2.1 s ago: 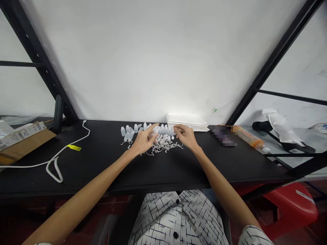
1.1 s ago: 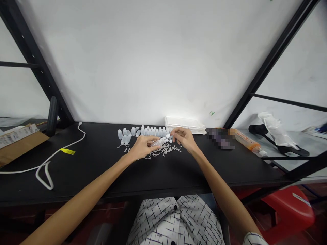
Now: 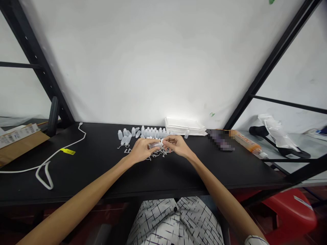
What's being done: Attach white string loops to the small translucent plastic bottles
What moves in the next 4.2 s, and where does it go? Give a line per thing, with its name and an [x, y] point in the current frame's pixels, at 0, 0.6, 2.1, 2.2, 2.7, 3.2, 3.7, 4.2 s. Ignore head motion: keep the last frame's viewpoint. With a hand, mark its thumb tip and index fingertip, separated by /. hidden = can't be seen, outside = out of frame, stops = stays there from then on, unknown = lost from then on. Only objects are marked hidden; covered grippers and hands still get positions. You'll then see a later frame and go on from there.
right hand: [162, 142]/[163, 145] [162, 143]/[161, 141] [162, 141]/[163, 144] [162, 141]/[163, 144] [163, 141]/[165, 146] [162, 142]/[166, 149] [170, 133]/[167, 133] [168, 137]/[168, 138]

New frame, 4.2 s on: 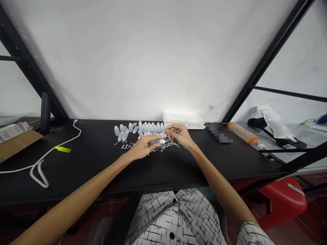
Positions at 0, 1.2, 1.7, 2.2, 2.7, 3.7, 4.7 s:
small translucent plastic bottle: [157, 142] [156, 137] [157, 136] [156, 136] [157, 135] [157, 136] [192, 128]
small white bottle cap: [162, 142] [160, 135] [160, 134] [160, 134] [159, 134] [159, 134] hidden
left hand: [161, 144]/[164, 139] [160, 139]/[165, 131] [159, 138]/[164, 130] [159, 138]/[164, 130] [158, 138]/[163, 130] [159, 137]/[162, 131] [150, 132]/[152, 131]
right hand: [166, 131]/[166, 132] [166, 130]/[166, 132] [166, 130]/[164, 131] [166, 129]/[165, 131] [166, 128]/[165, 131] [162, 131]/[160, 133] [199, 122]/[197, 122]

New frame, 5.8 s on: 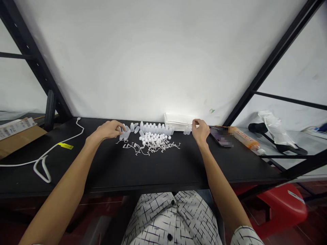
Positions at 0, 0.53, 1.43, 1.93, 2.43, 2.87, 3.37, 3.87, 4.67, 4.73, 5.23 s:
bunch of small translucent bottles: [124, 132] [125, 134] [96, 131] [99, 131] [111, 136] [113, 136] [125, 136] [128, 138] hidden hidden hidden
small translucent plastic bottle: hidden hidden hidden hidden [110, 125] [118, 126] [123, 124] [127, 120] [143, 127] [143, 127] [139, 128]
white string loop: hidden hidden hidden [135, 134] hidden hidden hidden hidden [149, 123] [149, 124] hidden
left hand: [120, 133]/[124, 133] [125, 140]/[129, 137] [103, 122]/[101, 124] [103, 121]/[102, 124] [109, 117]/[109, 119] [117, 121]/[118, 124] [121, 119]/[123, 123] [131, 119]/[130, 119] [145, 127]/[147, 124] [145, 126]/[147, 125] [140, 122]/[140, 124]
right hand: [195, 123]/[192, 122] [172, 130]/[169, 132] [138, 136]/[138, 139] [139, 132]/[137, 135] [150, 123]/[148, 124] [151, 124]/[149, 126] [150, 125]/[148, 127] [148, 122]/[146, 125] [147, 122]/[145, 123] [147, 123]/[144, 123] [143, 127]/[142, 129]

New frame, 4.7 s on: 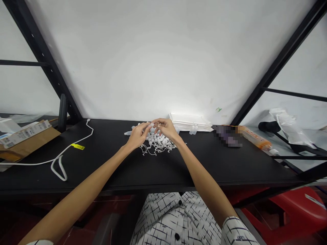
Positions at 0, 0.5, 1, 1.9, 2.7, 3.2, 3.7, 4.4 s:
left hand: [151, 126]/[153, 125] [147, 122]/[147, 124] unknown
right hand: [153, 124]/[151, 124] [150, 127]/[148, 129] [150, 132]/[148, 128] [151, 127]/[152, 127] [154, 127]/[155, 127] [157, 124]/[156, 125] [156, 130]/[153, 127] [154, 130]/[154, 130]

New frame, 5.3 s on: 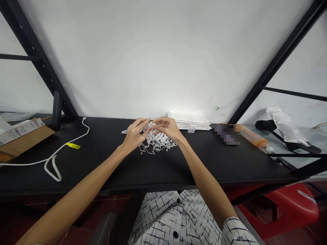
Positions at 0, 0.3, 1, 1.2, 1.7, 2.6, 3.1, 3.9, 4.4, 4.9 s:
small translucent plastic bottle: [148, 126] [150, 127] [151, 128] [151, 128] [150, 128] [143, 123] [148, 127] [148, 126] [143, 121] [147, 123]
white string loop: hidden hidden hidden hidden hidden hidden [153, 124] [152, 124] [155, 122] [159, 120]
left hand: [150, 127]/[153, 120] [152, 129]/[154, 124] [152, 129]/[157, 125] [151, 129]/[157, 125] [148, 130]/[157, 126] [146, 121]/[147, 119] [152, 126]/[154, 127] [149, 125]/[152, 122] [146, 122]/[147, 118] [149, 123]/[150, 120]
right hand: [152, 127]/[152, 124] [155, 126]/[152, 124] [155, 129]/[152, 126] [154, 129]/[152, 126] [154, 128]/[153, 127] [159, 126]/[158, 129] [154, 125]/[153, 121] [153, 125]/[148, 127] [139, 137]/[134, 136] [163, 117]/[160, 118]

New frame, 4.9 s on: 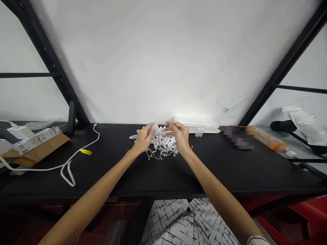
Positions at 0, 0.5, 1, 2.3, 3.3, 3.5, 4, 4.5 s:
small translucent plastic bottle: [153, 128] [155, 131] [156, 132] [157, 136] [156, 136] [157, 137] [154, 137] [152, 134]
white string loop: [165, 125] [162, 128] hidden hidden [217, 118] [129, 128] stops
left hand: [155, 128]/[156, 125] [159, 131]/[161, 127] [161, 133]/[159, 127] [159, 136]/[162, 131] [159, 137]/[161, 132] [159, 138]/[162, 134] [157, 136]/[159, 132] [154, 134]/[157, 130]
right hand: [169, 122]/[167, 123] [162, 125]/[161, 129] [163, 125]/[163, 130] [164, 134]/[162, 137] [198, 108]/[191, 107] [175, 118]/[170, 116] [178, 131]/[175, 133] [168, 139]/[166, 140]

